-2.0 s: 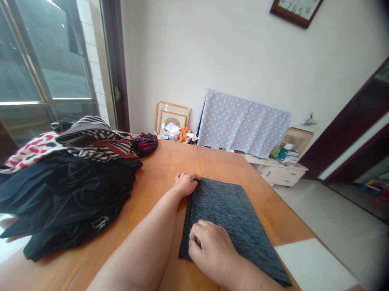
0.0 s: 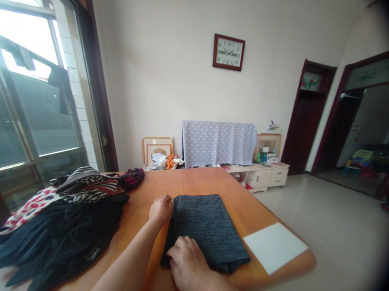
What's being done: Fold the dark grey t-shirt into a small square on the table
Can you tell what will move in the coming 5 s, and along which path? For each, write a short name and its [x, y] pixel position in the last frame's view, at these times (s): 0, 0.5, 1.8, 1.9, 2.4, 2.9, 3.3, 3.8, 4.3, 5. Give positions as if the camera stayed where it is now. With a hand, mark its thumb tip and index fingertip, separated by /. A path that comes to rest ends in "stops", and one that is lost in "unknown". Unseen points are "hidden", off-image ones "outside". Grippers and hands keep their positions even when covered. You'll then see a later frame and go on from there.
left hand: [170, 203]/[172, 203] [170, 239]/[164, 248] [167, 241]/[172, 236] [167, 240]/[171, 235] [173, 231]/[175, 226] [189, 230]/[186, 219] [193, 220]/[191, 211] [197, 226]/[193, 214] [198, 226]/[193, 213] unknown
right hand: [174, 261]/[169, 262] [207, 243]/[201, 240] [231, 246]/[227, 245] [231, 246]/[227, 245] [232, 246]/[227, 246] [233, 246]/[228, 245] [216, 214]/[215, 207] [212, 218]/[216, 208] [209, 203]/[214, 196] [201, 201]/[205, 194]

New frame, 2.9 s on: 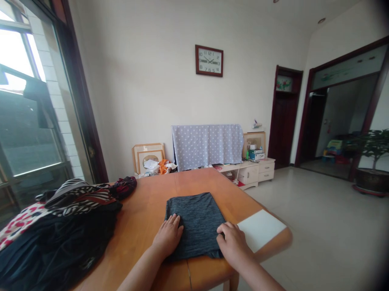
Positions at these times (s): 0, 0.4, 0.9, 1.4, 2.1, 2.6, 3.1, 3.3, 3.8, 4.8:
left hand: [183, 228]/[180, 218] [186, 218]/[184, 211] [190, 223]/[187, 213] [191, 223]/[186, 212] unknown
right hand: [223, 235]/[219, 235] [207, 209]/[206, 204] [204, 214]/[208, 205] [201, 201]/[206, 195] [194, 200]/[198, 194] [188, 206]/[192, 198] [196, 222]/[199, 210] [200, 220]/[203, 210] [224, 217]/[228, 218] [227, 231]/[233, 232]

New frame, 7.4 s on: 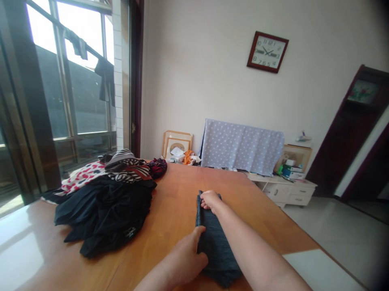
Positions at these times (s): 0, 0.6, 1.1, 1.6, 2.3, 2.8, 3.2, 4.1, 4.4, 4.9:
dark grey t-shirt: [214, 238] [215, 232] [212, 236] [213, 227] [216, 230] [214, 214] [212, 212] [230, 229] [235, 233] [235, 231]
left hand: [202, 259]/[206, 231] [207, 219]/[208, 218] [199, 206]/[201, 206] [197, 212]/[200, 210] [215, 221]/[217, 219] [230, 261]/[228, 229] [224, 259]/[227, 230] [231, 271]/[222, 239] [224, 266]/[222, 239] [220, 264]/[220, 239]
right hand: [198, 196]/[200, 199] [228, 192]/[225, 194] [211, 222]/[214, 226] [207, 254]/[208, 255] [222, 212]/[219, 214] [220, 192]/[218, 192] [208, 199]/[209, 192] [254, 221]/[257, 226] [269, 234]/[270, 236] [269, 235]/[272, 231]

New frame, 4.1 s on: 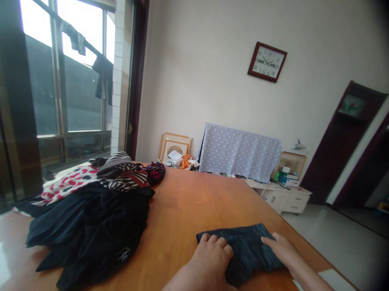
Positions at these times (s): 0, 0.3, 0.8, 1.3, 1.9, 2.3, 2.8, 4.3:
dark grey t-shirt: [240, 249] [247, 254] [246, 251] [250, 254] [246, 255] [242, 268] [246, 270] [246, 264]
left hand: outside/[232, 262] outside/[232, 261] outside/[230, 262] [229, 287]/[232, 262] [214, 266]/[218, 263] [207, 290]/[213, 281] [220, 287]/[216, 284] [224, 271]/[214, 243]
right hand: [263, 237]/[267, 243] [282, 254]/[282, 255] [281, 254]/[282, 249] [281, 253]/[280, 246] [282, 254]/[279, 244] [279, 258]/[275, 246] [285, 258]/[280, 250] [297, 275]/[298, 284]

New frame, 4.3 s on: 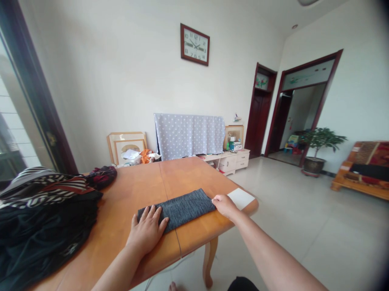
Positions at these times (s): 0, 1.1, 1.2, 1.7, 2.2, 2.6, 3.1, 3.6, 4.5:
dark grey t-shirt: [181, 209] [180, 209] [181, 210] [180, 209] [181, 209] [181, 210] [180, 210] [175, 213] [170, 216]
right hand: [213, 201]/[214, 205] [209, 196]/[212, 200] [209, 199]/[214, 203] [214, 208]/[219, 208] [212, 194]/[213, 199] [200, 189]/[203, 194] [202, 187]/[203, 190] [189, 201]/[192, 193] unknown

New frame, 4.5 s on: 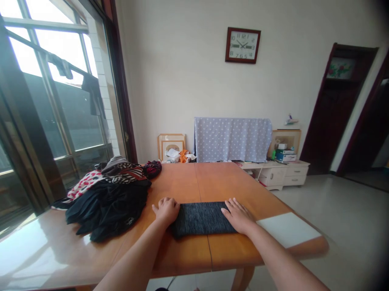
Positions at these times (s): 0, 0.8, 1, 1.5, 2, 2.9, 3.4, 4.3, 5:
dark grey t-shirt: [202, 218] [203, 219] [203, 219] [203, 219] [203, 218] [210, 215] [208, 208] [211, 230] [211, 230]
left hand: [178, 203]/[177, 208] [186, 207]/[186, 203] [182, 210]/[184, 206] [182, 239]/[184, 233] [176, 233]/[182, 233] [179, 221]/[183, 216] [183, 200]/[184, 196] [176, 212]/[175, 206] [172, 225]/[174, 220]

